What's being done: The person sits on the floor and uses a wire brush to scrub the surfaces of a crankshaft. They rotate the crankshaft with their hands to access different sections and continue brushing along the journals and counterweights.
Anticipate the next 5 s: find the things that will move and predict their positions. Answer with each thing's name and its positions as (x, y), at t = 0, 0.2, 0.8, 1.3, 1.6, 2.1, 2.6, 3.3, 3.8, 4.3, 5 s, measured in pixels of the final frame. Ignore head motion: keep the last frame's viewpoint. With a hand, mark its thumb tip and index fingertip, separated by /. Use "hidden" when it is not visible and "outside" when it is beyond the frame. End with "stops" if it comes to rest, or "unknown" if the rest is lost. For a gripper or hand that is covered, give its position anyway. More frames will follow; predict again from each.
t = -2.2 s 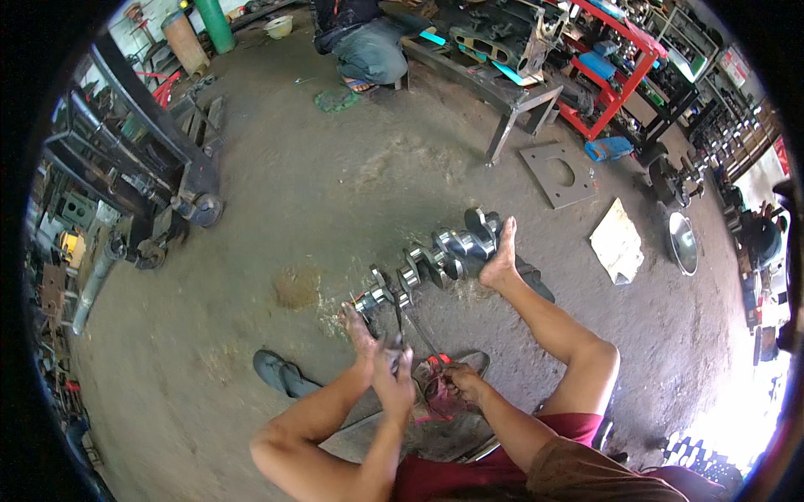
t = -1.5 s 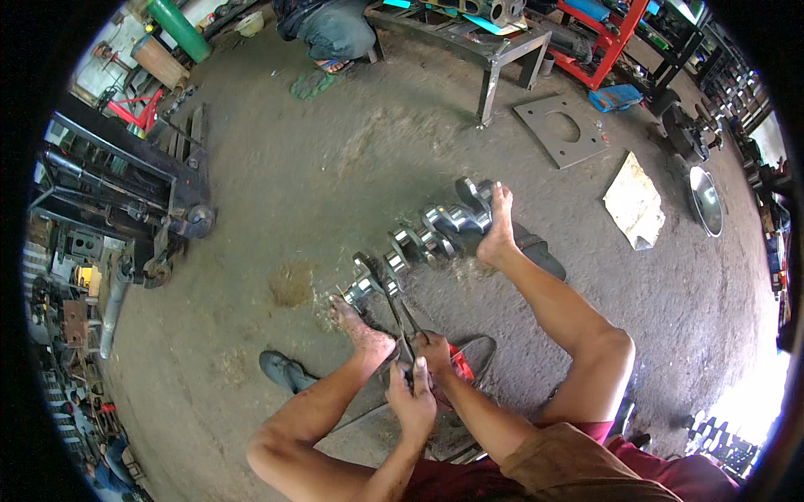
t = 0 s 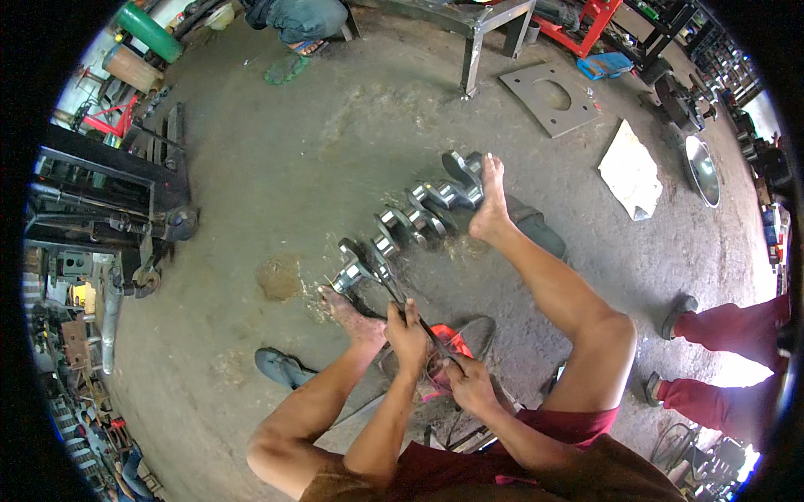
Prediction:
steel crankshaft: (410, 223) (410, 223) (410, 223) (410, 223) (410, 223) (410, 223) (410, 223) (410, 223) (410, 223) (409, 223) (430, 283)
long gray abrasive strip: (404, 305) (428, 326) (395, 289) (431, 326) (394, 287) (397, 287) (436, 333) (394, 293) (393, 302) (388, 299) (388, 347)
left hand: (407, 301)/(404, 314) (374, 262)/(379, 268) (424, 328)/(420, 336) (397, 273)/(395, 283) (366, 251)/(368, 263) (430, 311)/(423, 325) (388, 250)/(383, 259) (425, 318)/(417, 325) (406, 327)/(412, 332) (417, 345)/(417, 342) (421, 383)/(417, 378)
right hand: (444, 363)/(445, 360) (473, 397)/(473, 395) (417, 330)/(423, 331) (471, 391)/(470, 379) (428, 344)/(434, 339) (430, 341)/(430, 337) (490, 414)/(489, 402) (428, 349)/(429, 349) (433, 374)/(440, 362) (425, 247)/(458, 219) (453, 306)/(476, 286)

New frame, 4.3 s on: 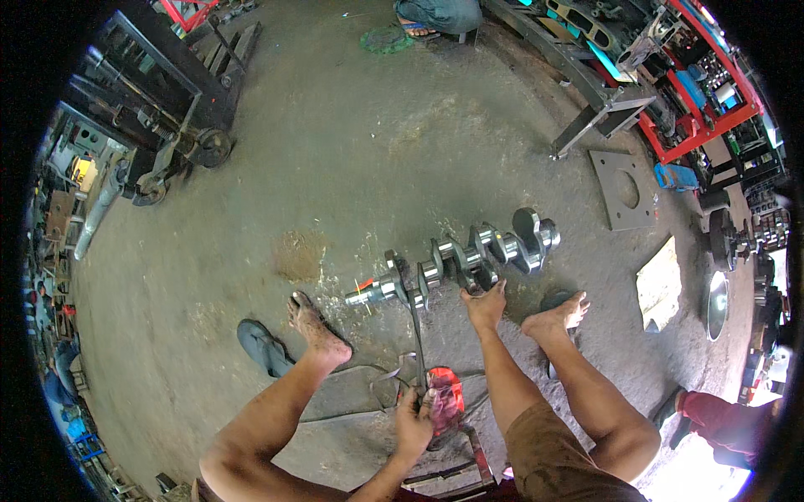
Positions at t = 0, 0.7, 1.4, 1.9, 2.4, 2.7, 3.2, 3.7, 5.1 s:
steel crankshaft: (457, 262) (456, 329) (429, 288) (426, 252) (432, 270) stops
long gray abrasive strip: (417, 336) (403, 385) (370, 349) (374, 282) (389, 322) (394, 325) (391, 317) (397, 316) (392, 326)
left hand: (432, 392)/(430, 388) (424, 432)/(421, 424) (390, 397)/(391, 403) (398, 318)/(395, 324) (413, 356)/(412, 363) (419, 358)/(416, 363) (412, 344)/(406, 350) (395, 331)/(399, 335) (404, 350)/(398, 362)
right hand: (462, 291)/(503, 277) (465, 357)/(495, 346) (442, 266)/(470, 250) (424, 214)/(429, 212) (437, 211)/(455, 211) (523, 209)/(530, 217) (538, 248)/(551, 249) (419, 339)/(412, 345) (416, 377)/(413, 376)

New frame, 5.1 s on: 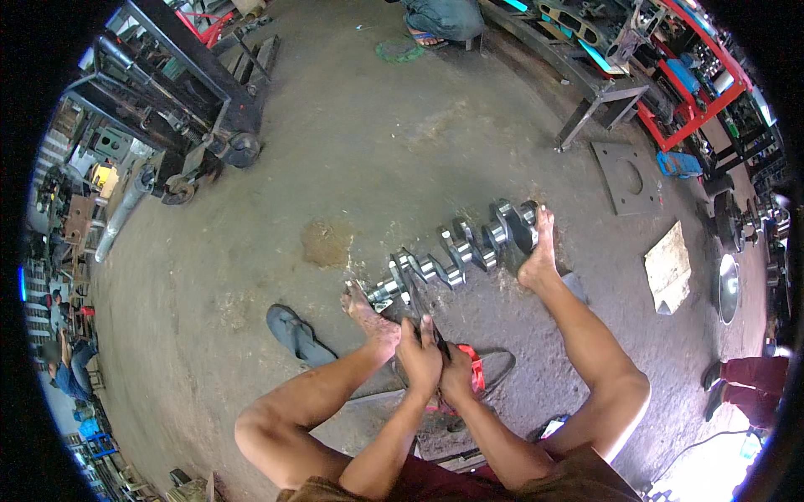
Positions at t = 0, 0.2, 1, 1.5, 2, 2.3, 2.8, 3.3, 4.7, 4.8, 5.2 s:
long gray abrasive strip: (416, 299) (415, 291) (417, 304) (442, 342) (414, 295) (418, 293) (444, 342) (423, 298) (422, 289) (439, 328) (462, 390)
left hand: (427, 317)/(421, 329) (424, 299)/(418, 311) (438, 336)/(434, 341) (424, 293)/(421, 301) (414, 310)/(419, 318) (429, 321)/(432, 321) (404, 265)/(409, 265) (443, 340)/(444, 336) (425, 306)/(432, 317) (423, 286)/(424, 292) (443, 336)/(457, 341)
right hand: (438, 350)/(435, 350) (447, 378)/(446, 378) (421, 331)/(419, 332) (456, 391)/(454, 378) (413, 340)/(419, 334) (433, 347)/(429, 343) (471, 420)/(471, 408) (420, 320)/(424, 323) (436, 353)/(437, 347) (451, 375)/(452, 367) (514, 488)/(506, 473)

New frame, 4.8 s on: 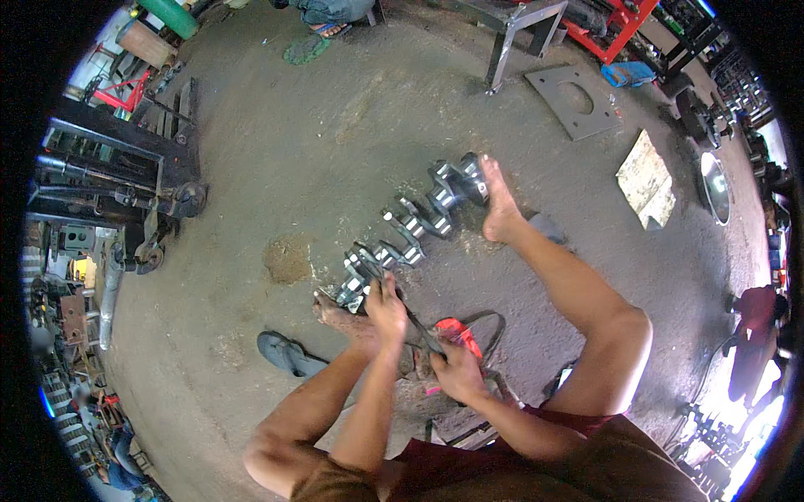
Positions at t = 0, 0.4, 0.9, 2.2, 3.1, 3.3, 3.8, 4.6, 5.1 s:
long gray abrasive strip: (408, 312) (442, 371) (391, 427) (410, 320) (408, 264) (416, 279) (421, 301) (455, 319) (427, 302)
left hand: (380, 276)/(384, 280) (414, 320)/(431, 320) (183, 368)/(197, 357) (395, 250)/(388, 247) (350, 192)/(349, 197) (345, 253)/(343, 251) (458, 385)/(459, 396) (400, 236)/(406, 250) (478, 371)/(482, 362)
right hand: (433, 357)/(434, 347) (517, 464)/(509, 448) (588, 422)/(589, 411) (413, 287)/(412, 284) (453, 342)/(454, 344) (434, 315)/(432, 319) (417, 297)/(414, 304) (512, 415)/(506, 422) (423, 286)/(422, 297)

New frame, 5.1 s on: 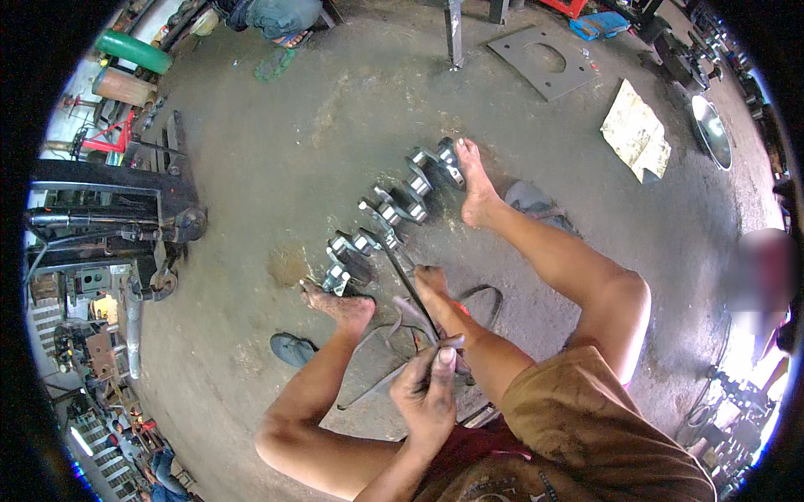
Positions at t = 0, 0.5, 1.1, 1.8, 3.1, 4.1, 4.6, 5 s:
long gray abrasive strip: (407, 286) (407, 265) (409, 268) (410, 270) (414, 261) (411, 266) (453, 309) (397, 271)
left hand: (437, 349)/(445, 340) (429, 286)/(437, 295) (343, 213)/(360, 219) (421, 288)/(431, 304) (427, 274)/(433, 276) (446, 299)/(453, 311) (411, 243)/(417, 252) (405, 291)/(416, 293)
right hand: (413, 270)/(414, 282) (460, 314)/(459, 330) (459, 340)/(463, 350) (461, 343)/(471, 347) (482, 352)/(491, 351) (452, 318)/(458, 316) (482, 385)/(500, 381) (454, 332)/(464, 323)

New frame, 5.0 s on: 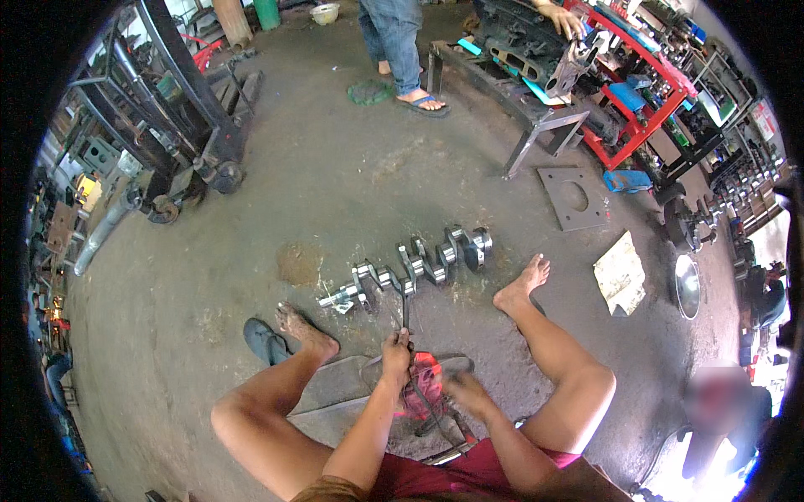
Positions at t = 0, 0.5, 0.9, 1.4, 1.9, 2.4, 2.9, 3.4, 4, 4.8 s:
steel crankshaft: (407, 270) (409, 275) (415, 297) (425, 333) (420, 281) stops
long gray abrasive strip: (406, 311) (411, 312) (410, 329) (421, 336) (420, 302) (423, 330) (415, 287) (419, 299) (436, 333) (420, 292)
left hand: (406, 330)/(413, 336) (422, 343)/(423, 349) (422, 360)/(421, 367) (437, 362)/(439, 371) (430, 317)/(432, 327) (411, 309)/(407, 311) (408, 235)/(410, 229) (441, 334)/(438, 339) (419, 282)/(416, 291) (437, 314)/(435, 323)
right hand: (440, 374)/(444, 373) (438, 271)/(441, 273) (449, 298)/(450, 301) (463, 319)/(464, 321) (448, 302)/(455, 303) (432, 361)/(433, 363) (416, 319)/(416, 324) (464, 277)/(463, 282) (455, 386)/(447, 390) (426, 334)/(421, 339)

